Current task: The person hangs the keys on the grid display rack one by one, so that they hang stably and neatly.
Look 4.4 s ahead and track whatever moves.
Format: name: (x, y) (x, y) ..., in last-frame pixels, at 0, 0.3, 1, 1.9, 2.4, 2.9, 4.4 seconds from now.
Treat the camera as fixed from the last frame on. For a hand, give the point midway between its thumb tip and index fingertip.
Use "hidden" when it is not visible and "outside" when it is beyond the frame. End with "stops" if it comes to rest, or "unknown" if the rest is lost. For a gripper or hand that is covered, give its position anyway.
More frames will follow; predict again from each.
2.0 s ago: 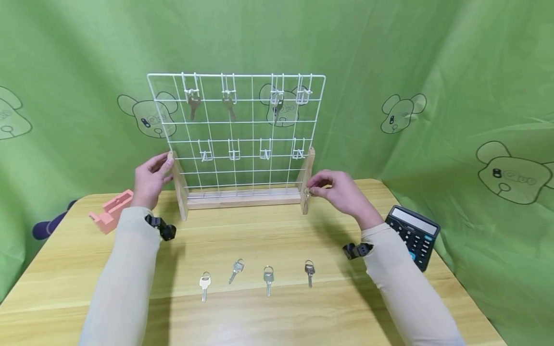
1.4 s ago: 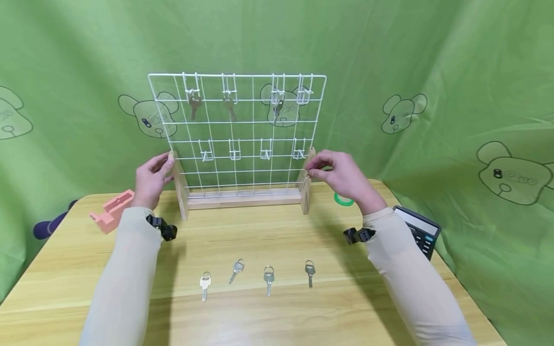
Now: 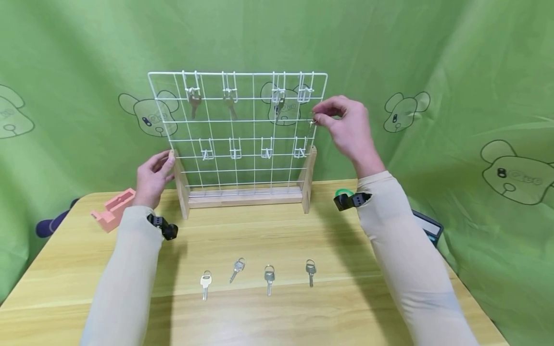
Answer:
metal key on a ring: (313, 128) (314, 118) (312, 105) (305, 101) stops
right hand: (328, 115) (329, 105) (329, 92) (330, 113) (313, 154) (285, 189) (223, 265)

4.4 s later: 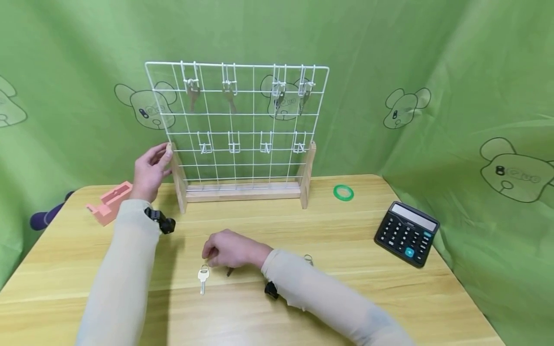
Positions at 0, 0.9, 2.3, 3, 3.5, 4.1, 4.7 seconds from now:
brass key on a ring: (203, 278) (203, 279) (204, 253) (209, 229) (210, 222) (209, 201) (207, 189)
right hand: (221, 260) (224, 263) (220, 245) (222, 224) (223, 212) (223, 192) (220, 178)

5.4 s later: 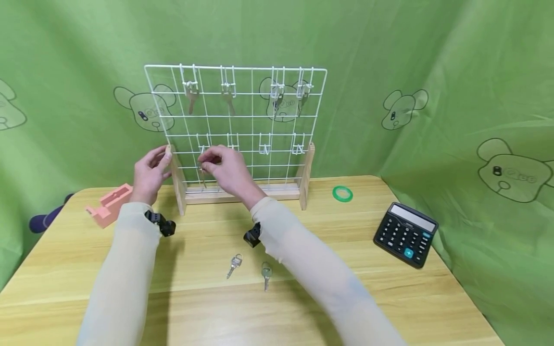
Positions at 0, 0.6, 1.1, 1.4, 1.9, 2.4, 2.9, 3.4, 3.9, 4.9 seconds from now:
brass key on a ring: (203, 176) (204, 162) stops
right hand: (216, 163) (219, 154) (219, 155) (221, 157) (227, 166) (229, 198) (238, 225) (246, 241) (252, 250) (256, 253)

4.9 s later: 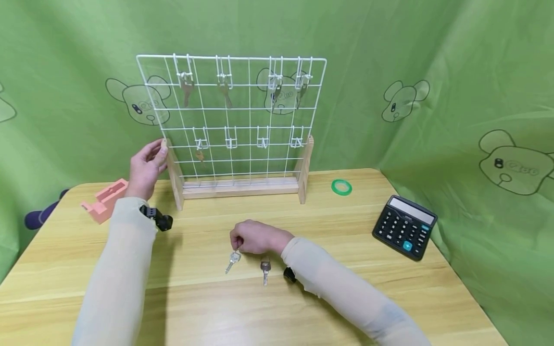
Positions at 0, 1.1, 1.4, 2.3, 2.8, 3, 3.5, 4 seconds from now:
silver key on a ring: (234, 259) (236, 251) (237, 238) (238, 219) (239, 211) (241, 205) (237, 190) (234, 174)
right hand: (255, 248) (251, 237) (251, 230) (252, 211) (253, 201) (255, 197) (252, 180) (248, 163)

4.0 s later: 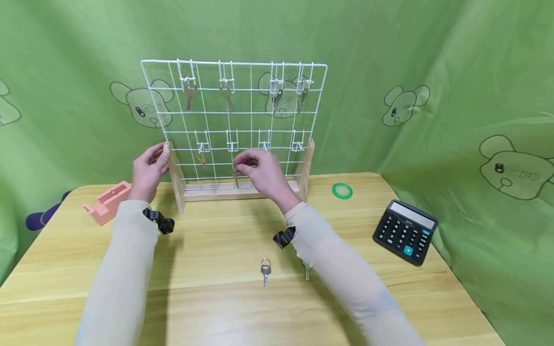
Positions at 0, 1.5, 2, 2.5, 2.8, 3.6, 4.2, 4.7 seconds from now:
silver key on a ring: (235, 177) (234, 160) stops
right hand: (250, 166) (252, 160) (260, 179) (264, 201) (269, 212) (281, 243) (278, 258) (279, 259)

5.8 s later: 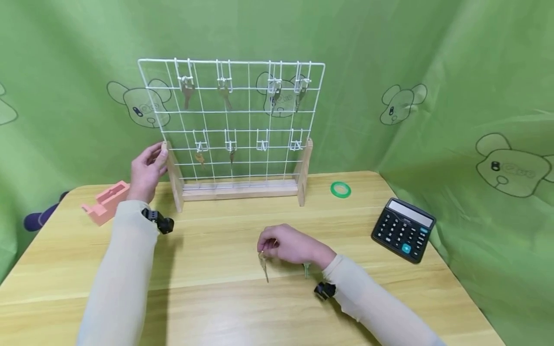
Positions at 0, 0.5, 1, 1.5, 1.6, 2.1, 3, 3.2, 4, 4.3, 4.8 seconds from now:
square-headed silver key on a ring: (264, 266) (263, 252) (265, 241) (265, 231) (264, 229) (265, 215) (266, 192) (265, 188) (265, 164) (265, 160) (264, 159)
right hand: (276, 252) (277, 242) (279, 230) (279, 219) (279, 217) (280, 205) (281, 181) (281, 177) (282, 154) (282, 151) (282, 149)

